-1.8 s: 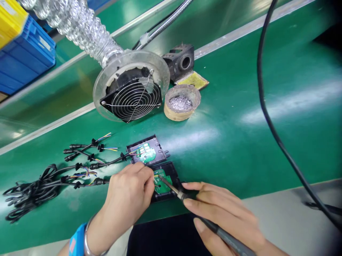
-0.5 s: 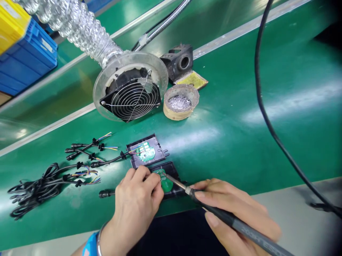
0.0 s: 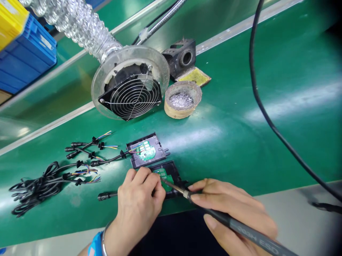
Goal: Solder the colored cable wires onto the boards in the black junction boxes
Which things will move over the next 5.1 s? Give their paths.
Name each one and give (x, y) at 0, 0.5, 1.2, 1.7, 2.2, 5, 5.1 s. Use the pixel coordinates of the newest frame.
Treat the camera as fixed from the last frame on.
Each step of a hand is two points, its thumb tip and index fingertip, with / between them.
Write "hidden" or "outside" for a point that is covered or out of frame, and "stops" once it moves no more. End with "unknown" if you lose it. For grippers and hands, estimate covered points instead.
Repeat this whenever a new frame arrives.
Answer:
soldering iron: (219, 216) (214, 218) (229, 220) (215, 225) (227, 227) (172, 180) (181, 183)
black junction box with green board and short lead: (146, 151) (146, 151) (146, 151) (146, 151) (146, 151) (149, 158) (148, 158)
short black connector cable: (107, 195) (107, 195) (107, 195) (107, 195) (107, 195) hidden (142, 213)
left hand: (154, 179)/(158, 183) (154, 178)/(158, 185) (154, 179)/(157, 183) (154, 178)/(157, 184) (154, 178)/(157, 184) outside/(41, 187) (125, 181)/(125, 192)
right hand: (210, 212)/(195, 205) (206, 215)/(194, 211) (221, 219)/(207, 207) (207, 220)/(192, 213) (222, 227)/(208, 219) (161, 176)/(153, 173) (163, 175)/(157, 171)

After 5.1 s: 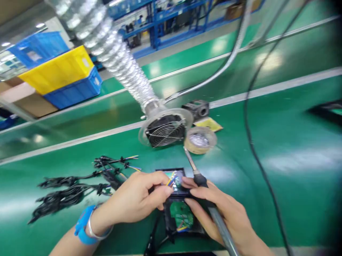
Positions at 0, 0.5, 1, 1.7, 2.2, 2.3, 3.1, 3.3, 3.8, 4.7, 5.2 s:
soldering iron: (211, 206) (211, 201) (244, 193) (226, 188) (233, 187) (237, 186) (219, 196) (211, 190) (207, 196) (235, 204) (250, 207)
black junction box with green board and short lead: (173, 181) (179, 177) (180, 180) (180, 180) (180, 180) (180, 180) (186, 192) stops
long bundled black cable: (113, 179) (121, 179) (118, 177) (121, 177) (122, 177) (121, 178) (121, 178) (123, 175) stops
left hand: (170, 191)/(165, 202) (182, 184)/(176, 193) (171, 171)/(167, 179) (171, 172)/(167, 179) (170, 171)/(167, 180) (170, 172)/(167, 180) (181, 181)/(177, 185) (182, 184)/(179, 189) (180, 178)/(177, 186) (179, 179)/(174, 187) (178, 178)/(173, 186)
right hand: (192, 198)/(190, 191) (195, 189)/(190, 186) (225, 189)/(212, 172) (214, 189)/(200, 178) (222, 187)/(208, 177) (224, 186)/(211, 176) (200, 189)/(195, 181) (193, 178)/(188, 171) (193, 182)/(185, 176) (225, 200)/(209, 190) (235, 199)/(219, 190)

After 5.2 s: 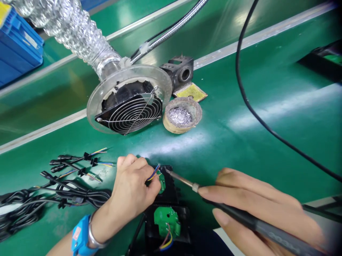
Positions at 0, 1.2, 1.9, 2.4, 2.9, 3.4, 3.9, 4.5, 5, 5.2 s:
soldering iron: (240, 216) (190, 212) (191, 195) (222, 206) (218, 201) (215, 212) (216, 203) (194, 202) (186, 202) (215, 207)
black junction box with green board and short lead: (164, 183) (164, 181) (161, 175) (162, 174) (162, 174) (162, 174) (162, 174) (164, 175) (163, 179) (163, 179)
left hand: (154, 172)/(149, 183) (154, 177)/(158, 176) (152, 170)/(156, 173) (152, 170)/(155, 174) (153, 169)/(155, 173) (153, 170)/(155, 174) (152, 170)/(156, 175) (161, 176)/(161, 179) (158, 174)/(161, 175) (156, 172)/(160, 177)
right hand: (220, 200)/(202, 194) (172, 191)/(163, 184) (177, 174)/(167, 166) (208, 200)/(190, 188) (203, 196)/(185, 185) (199, 197)/(183, 192) (191, 183)/(186, 169) (178, 180)/(170, 174) (169, 182)/(159, 172) (190, 187)/(179, 174)

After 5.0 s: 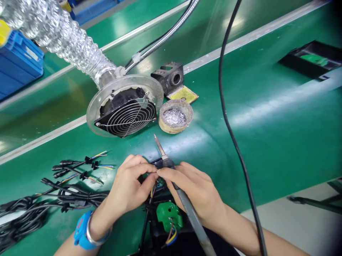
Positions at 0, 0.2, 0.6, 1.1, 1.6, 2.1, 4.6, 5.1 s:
soldering iron: (183, 198) (207, 199) (219, 209) (215, 207) (214, 208) (211, 212) hidden hidden
long bundled black cable: (79, 195) (79, 196) (79, 196) (80, 196) (80, 195) (79, 196) (73, 210) (73, 210)
left hand: (156, 174)/(159, 174) (154, 172)/(158, 176) (155, 173)/(159, 176) (154, 172)/(159, 175) (154, 172)/(158, 175) (155, 171)/(157, 174) (44, 180)/(50, 168) (40, 225)/(46, 216)
right hand: (166, 180)/(156, 171) (185, 183)/(173, 171) (203, 200)/(190, 191) (200, 200)/(187, 192) (200, 199)/(186, 193) (200, 202)/(184, 194) unknown

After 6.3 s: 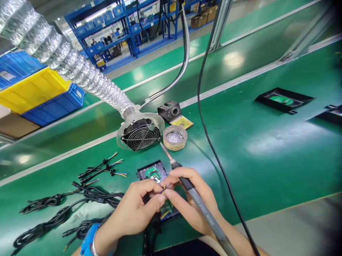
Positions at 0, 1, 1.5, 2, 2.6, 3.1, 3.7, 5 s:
soldering iron: (192, 192) (190, 186) (180, 204) (184, 200) (190, 194) (187, 192) (193, 200) (208, 196)
long bundled black cable: (87, 229) (91, 223) hidden hidden (86, 227) (84, 225) (91, 219) (99, 220)
left hand: (167, 195)/(162, 203) (156, 189)/(161, 183) (162, 179)/(157, 191) (164, 183)/(160, 193) (169, 190)/(159, 194) (161, 195)/(160, 196) (168, 193)/(160, 199) (159, 196)/(161, 200)
right hand: (168, 189)/(170, 176) (166, 183)/(172, 169) (169, 200)/(163, 200) (171, 188)/(162, 190) (170, 187)/(170, 180) (164, 185)/(166, 182) (172, 193)/(170, 186) (195, 198)/(182, 199)

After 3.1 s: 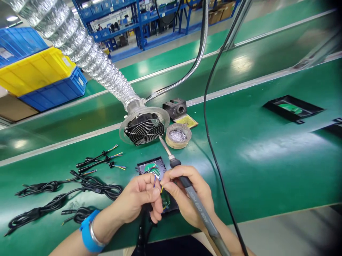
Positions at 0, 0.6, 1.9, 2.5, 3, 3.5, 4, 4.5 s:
soldering iron: (190, 190) (194, 198) (209, 195) (215, 196) (208, 194) (207, 189) (205, 189) hidden
long bundled black cable: (84, 215) (89, 211) (92, 214) stops
left hand: (162, 191)/(159, 192) (169, 190)/(159, 194) (157, 191)/(158, 195) (158, 188)/(158, 193) stops
right hand: (166, 181)/(168, 179) (172, 190)/(171, 183) (194, 196)/(181, 197) (201, 196)/(188, 195) (196, 195)/(183, 196) (195, 190)/(182, 191) (194, 191)/(181, 192) unknown

